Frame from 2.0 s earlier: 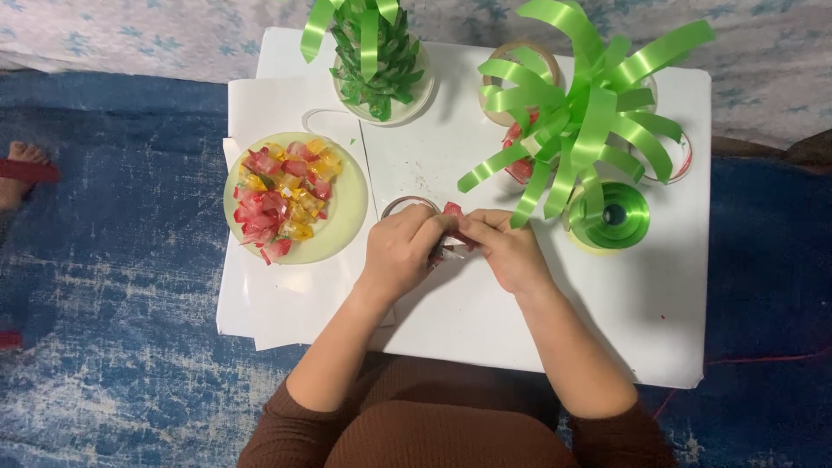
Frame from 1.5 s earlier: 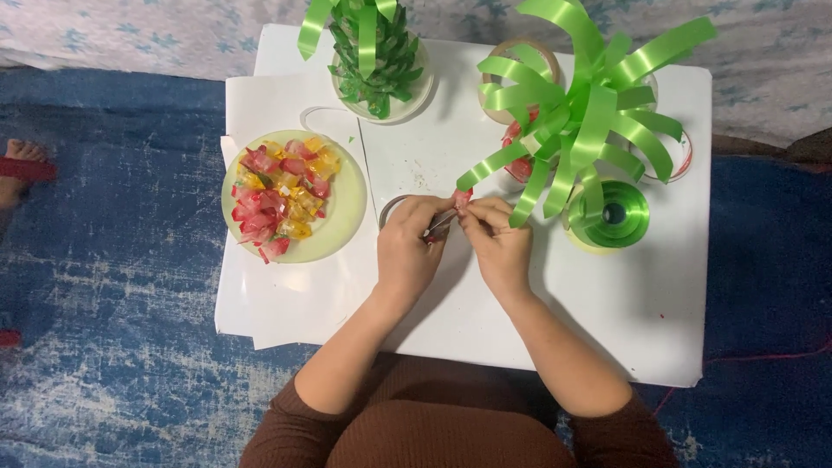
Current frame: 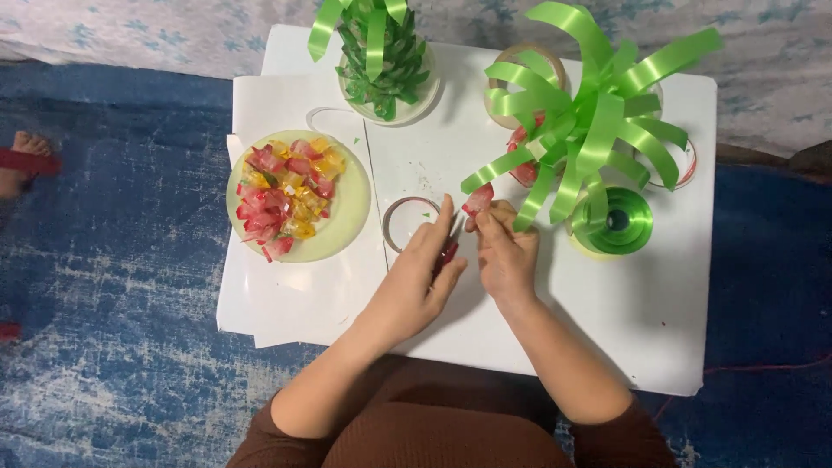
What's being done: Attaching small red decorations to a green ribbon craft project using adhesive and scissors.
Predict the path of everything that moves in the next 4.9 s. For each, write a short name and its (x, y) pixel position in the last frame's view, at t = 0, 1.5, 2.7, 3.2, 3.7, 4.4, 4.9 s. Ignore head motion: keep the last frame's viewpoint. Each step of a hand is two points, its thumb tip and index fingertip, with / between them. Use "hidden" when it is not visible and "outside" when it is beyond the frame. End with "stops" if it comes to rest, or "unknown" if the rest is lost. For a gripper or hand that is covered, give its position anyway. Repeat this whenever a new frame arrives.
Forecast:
red-handled thread snips: (450, 242) (464, 275) (474, 259) (466, 278) (469, 249) (472, 255) (466, 261)
small red ribbon decoration: (478, 202) (495, 207) (502, 213) (496, 209) (504, 200) (502, 205) (497, 211)
left hand: (457, 260)/(445, 197) (465, 246)/(474, 212) (484, 264)/(473, 213) (472, 254)/(479, 218) (480, 253)/(484, 210) (485, 260)/(479, 207) (478, 267)/(476, 214)
right hand: (479, 216)/(474, 221) (481, 223)/(488, 231) (489, 229)/(492, 232) (483, 221)/(492, 231) (494, 213)/(505, 221) (490, 218)/(500, 226) (485, 227)/(498, 232)

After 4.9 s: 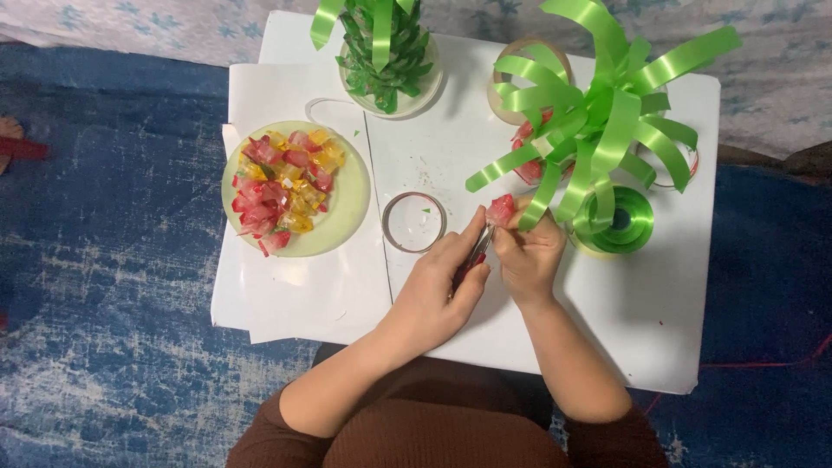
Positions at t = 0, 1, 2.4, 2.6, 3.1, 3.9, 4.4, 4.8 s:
red-handled thread snips: (471, 260) (417, 231) (422, 233) (427, 241) (353, 206) (440, 237) (430, 223) (369, 203)
small red ribbon decoration: (502, 209) (512, 208) (447, 212) (453, 220) (478, 216) (482, 202) (459, 211) (462, 209)
left hand: (483, 267)/(481, 212) (422, 206)/(442, 176) (432, 234)/(425, 223) (437, 237)/(432, 229) (365, 197)/(375, 191) (454, 223)/(464, 214) (444, 223)/(440, 216) (385, 197)/(387, 186)
right hand: (489, 225)/(502, 230) (498, 220)/(508, 225) (442, 228)/(441, 228) (445, 230)/(447, 235) (467, 232)/(471, 234) (473, 213)/(469, 217) (457, 226)/(461, 235) (462, 225)/(461, 235)

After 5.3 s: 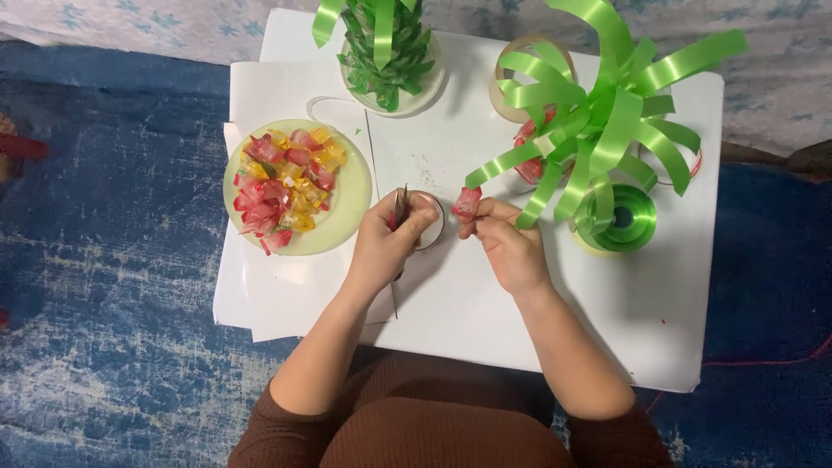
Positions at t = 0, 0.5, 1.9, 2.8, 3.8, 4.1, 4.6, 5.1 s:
small red ribbon decoration: (467, 204) (471, 212) (450, 218) (424, 187) (521, 189) (550, 178) (562, 179) (565, 182)
white tube craft with green ribbon leaves and red trim: (578, 134) (578, 134) (578, 134) (579, 136) (559, 163) (568, 162) (573, 165) (571, 169)
left hand: (430, 206)/(432, 208) (434, 222)/(444, 196) (455, 223)/(436, 173) (423, 194)/(402, 157) (521, 199)/(516, 155) (549, 189)/(552, 137) (562, 186)/(568, 128) (562, 191)/(576, 132)
right hand: (479, 223)/(462, 218) (474, 221)/(473, 234) (458, 231)/(467, 244) (543, 212)/(539, 216) (510, 191)/(560, 146) (550, 196)/(553, 146) (562, 187)/(566, 138) (588, 179)/(571, 135)

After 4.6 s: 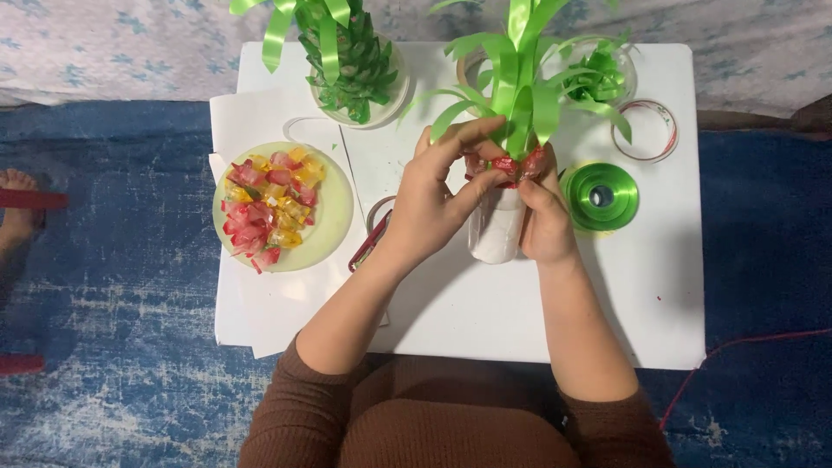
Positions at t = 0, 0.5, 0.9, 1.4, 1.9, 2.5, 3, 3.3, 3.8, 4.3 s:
small red ribbon decoration: (504, 168) (510, 170) (511, 176) (513, 173) (513, 181) (514, 190) hidden hidden hidden hidden
white tube craft with green ribbon leaves and red trim: (515, 153) (519, 158) (520, 161) (510, 162) (510, 166) (518, 173) (480, 166) (484, 166) (486, 167) (515, 167)
left hand: (508, 174)/(501, 118) (509, 179)/(510, 121) (512, 182)/(492, 121) (494, 173)/(460, 115) (507, 177)/(461, 110) (519, 194)/(498, 123) (450, 165)/(451, 116) (460, 182)/(459, 127) (473, 197)/(471, 144) (461, 208)/(446, 131)
right hand: (515, 176)/(517, 128) (542, 165)/(525, 124) (538, 175)/(517, 146) (542, 173)/(504, 140) (553, 174)/(509, 136) (554, 193)/(514, 145) (514, 183)/(498, 132) (516, 184)/(502, 129) (502, 193)/(504, 150) (579, 173)/(522, 130)

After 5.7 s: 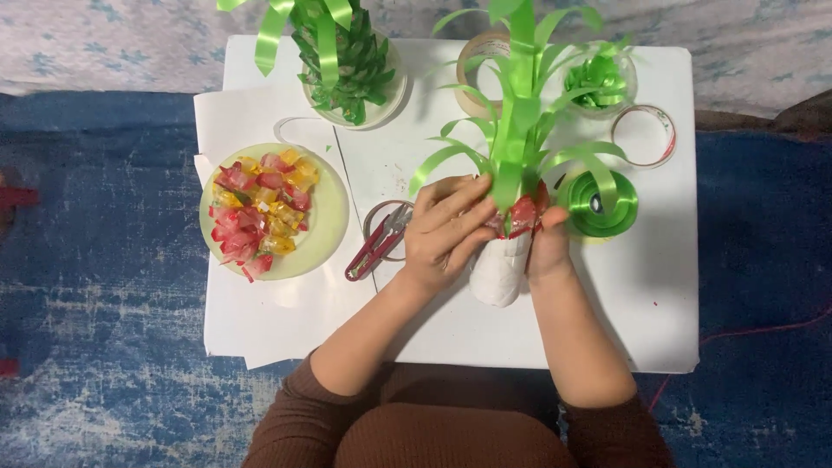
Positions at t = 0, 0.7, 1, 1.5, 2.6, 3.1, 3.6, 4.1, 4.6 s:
white tube craft with green ribbon leaves and red trim: (514, 198) (530, 192) (512, 184) (541, 186) (540, 182) (536, 191) (489, 197) (481, 202) (522, 187)
left hand: (496, 233)/(493, 200) (497, 263)/(476, 184) (509, 242)/(469, 172) (531, 287)/(538, 228) (523, 266)/(526, 212) (507, 281)/(512, 209) (410, 172)/(417, 117) (443, 180)/(435, 144) (397, 141)/(449, 79)
right hand: (553, 208)/(495, 169) (553, 184)/(515, 152) (560, 166)/(511, 147) (585, 199)/(521, 146) (569, 189)/(517, 163) (579, 198)/(505, 161) (523, 211)/(484, 168) (482, 238)/(475, 184) (499, 231)/(506, 177)

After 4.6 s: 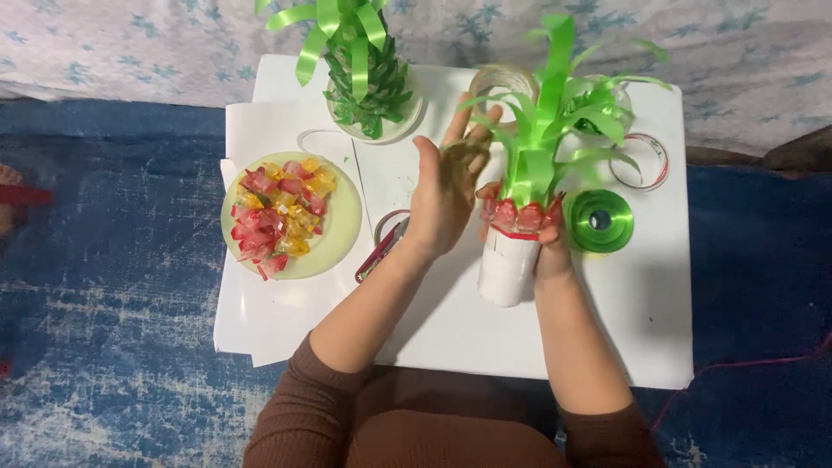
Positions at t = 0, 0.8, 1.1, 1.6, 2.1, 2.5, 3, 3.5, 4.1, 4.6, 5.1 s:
white tube craft with green ribbon leaves and red trim: (525, 202) (495, 201) (496, 202) (510, 208) (549, 195) (537, 188) (545, 181) (500, 190) (534, 187) (528, 191) (525, 193)
left hand: (420, 144)/(465, 96) (435, 151)/(440, 106) (451, 149)/(432, 108) (491, 149)/(458, 92) (499, 251)/(471, 155) (544, 292)/(527, 205) (442, 201)/(468, 160) (474, 205)/(473, 163) (482, 217)/(480, 203) (497, 222)/(489, 210) (492, 216)/(491, 221)
right hand: (503, 241)/(510, 192) (520, 231)/(501, 182) (486, 234)/(496, 186) (505, 240)/(498, 180) (601, 218)/(523, 163) (556, 201)/(519, 162) (584, 198)/(522, 165) (540, 191)/(504, 160) (514, 200)/(537, 159) (530, 201)/(545, 172) (499, 203)/(541, 171)

